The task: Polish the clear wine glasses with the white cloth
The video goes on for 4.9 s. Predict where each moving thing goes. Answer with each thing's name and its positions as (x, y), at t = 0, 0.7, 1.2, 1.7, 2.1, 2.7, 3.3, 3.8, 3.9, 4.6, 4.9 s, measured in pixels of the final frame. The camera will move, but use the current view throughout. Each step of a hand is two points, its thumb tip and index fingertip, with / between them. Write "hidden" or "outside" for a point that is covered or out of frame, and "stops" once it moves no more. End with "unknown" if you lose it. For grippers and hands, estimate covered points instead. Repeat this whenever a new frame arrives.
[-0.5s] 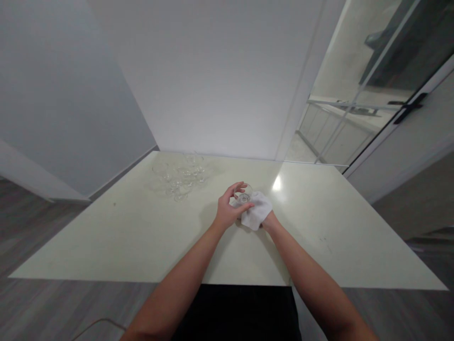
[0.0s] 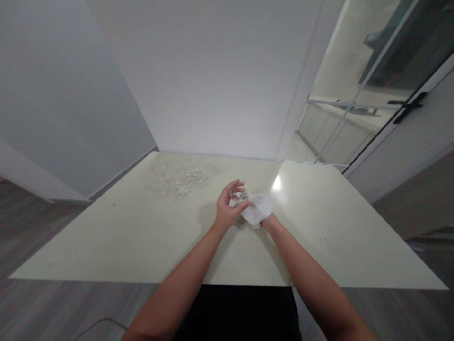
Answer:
white cloth: hidden (253, 212) (252, 212) (247, 211) (248, 213) (249, 215) (237, 228) (249, 240) (250, 240) (242, 230) (235, 226)
clear wine glass: (240, 195) (234, 192) (238, 194) (231, 190) (229, 189) (231, 190) (250, 177) (276, 179) (278, 180) (284, 179) (284, 179)
left hand: (251, 204)/(238, 182) (241, 196)/(227, 178) (249, 202)/(235, 180) (240, 194)/(228, 177) (238, 193)/(226, 177) (239, 193)/(228, 178) (260, 174)/(250, 165) (286, 176)/(278, 164) (287, 176)/(279, 165) (280, 170)/(270, 154) (213, 163)/(206, 153)

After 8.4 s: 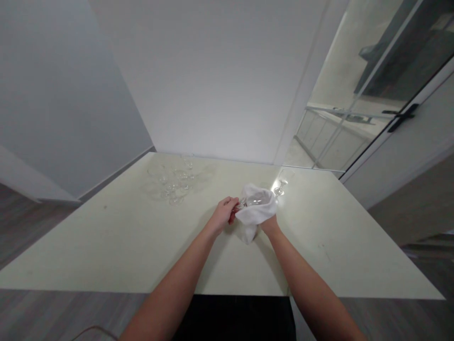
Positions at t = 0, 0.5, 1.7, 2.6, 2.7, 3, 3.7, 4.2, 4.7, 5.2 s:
left hand: (240, 199)/(238, 207) (247, 213)/(247, 211) (252, 212)/(253, 220) unknown
right hand: (251, 207)/(254, 200) (258, 201)/(258, 198) (255, 204)/(253, 204) (255, 203)/(253, 199) (256, 203)/(253, 201) (254, 204)/(253, 200) (250, 203)/(249, 197) (247, 204)/(245, 196) (244, 207)/(243, 199) (247, 208)/(248, 201)

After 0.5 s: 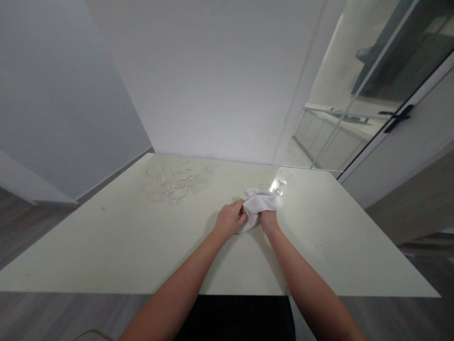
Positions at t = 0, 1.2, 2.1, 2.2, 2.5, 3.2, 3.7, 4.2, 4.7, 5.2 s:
white cloth: (257, 207) (253, 210) (252, 208) (252, 210) (252, 208) (251, 211) (251, 213) (248, 215) (250, 216) (252, 212)
clear wine glass: (251, 199) (250, 200) hidden hidden hidden (249, 200) (250, 199) (250, 200) (249, 202) (241, 202)
left hand: (246, 214)/(246, 212) (251, 213)/(252, 221) unknown
right hand: (258, 201)/(257, 198) (255, 204)/(252, 204) (254, 203)/(253, 200) (255, 203)/(252, 202) (253, 204)/(253, 201) (250, 204)/(248, 198) (246, 205)/(245, 197) (244, 208)/(243, 199) (247, 208)/(247, 201) (245, 209)/(243, 206)

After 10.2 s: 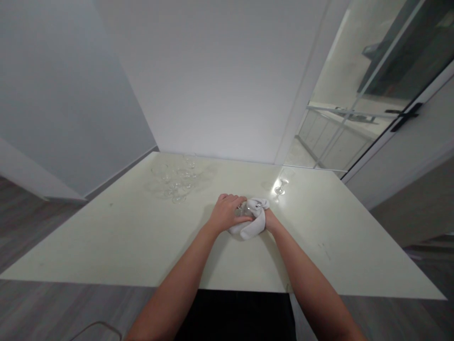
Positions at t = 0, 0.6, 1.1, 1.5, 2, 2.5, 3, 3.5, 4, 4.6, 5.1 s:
white cloth: (255, 223) (256, 223) (259, 222) (259, 220) (252, 212) (244, 227) (247, 222) (244, 232) (244, 231) (245, 230) (247, 227)
clear wine glass: (247, 209) (247, 210) (247, 212) (246, 207) (235, 197) (239, 199) (244, 198) (246, 201) (242, 200) stops
left hand: (253, 221)/(247, 203) (253, 223)/(248, 204) (255, 224)/(252, 202) (255, 220)/(248, 199) (234, 192)/(240, 192) (240, 194)/(245, 190) (247, 201)/(239, 193) (247, 201)/(245, 194) (246, 200)/(241, 194) (249, 206)/(244, 192) (249, 206)/(243, 193)
right hand: (248, 213)/(249, 208) (248, 209)/(247, 208) (248, 215)/(244, 206) (249, 211)/(247, 204) (245, 212)/(243, 205) (241, 214)/(238, 211) (242, 210)/(238, 205) (240, 215)/(236, 210) stops

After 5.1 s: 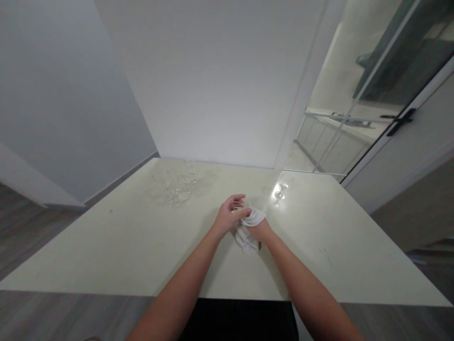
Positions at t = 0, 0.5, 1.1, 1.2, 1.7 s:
white cloth: (248, 232) (247, 242) (247, 239) (247, 237) (250, 234)

